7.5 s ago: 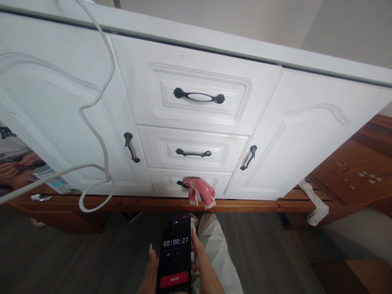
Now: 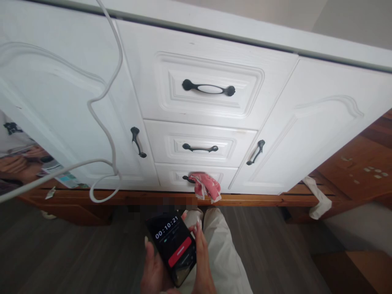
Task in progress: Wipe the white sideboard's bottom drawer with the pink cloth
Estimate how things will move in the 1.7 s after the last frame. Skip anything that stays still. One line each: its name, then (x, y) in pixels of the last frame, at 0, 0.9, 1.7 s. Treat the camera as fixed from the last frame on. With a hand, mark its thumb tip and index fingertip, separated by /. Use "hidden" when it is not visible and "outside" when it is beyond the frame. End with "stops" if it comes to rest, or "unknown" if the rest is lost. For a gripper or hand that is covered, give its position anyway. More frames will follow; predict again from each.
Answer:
black smartphone: (173, 243) (172, 250) (178, 252)
left hand: (152, 239)/(180, 226) (143, 246)/(177, 229) (156, 239)/(182, 226)
right hand: outside/(201, 229) outside/(194, 238) (178, 289)/(198, 241)

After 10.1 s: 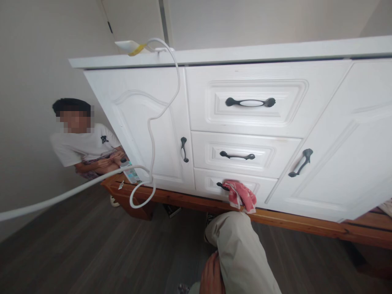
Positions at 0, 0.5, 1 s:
right hand: (219, 177)/(215, 190) (225, 185)/(222, 196) (207, 225)/(202, 235)

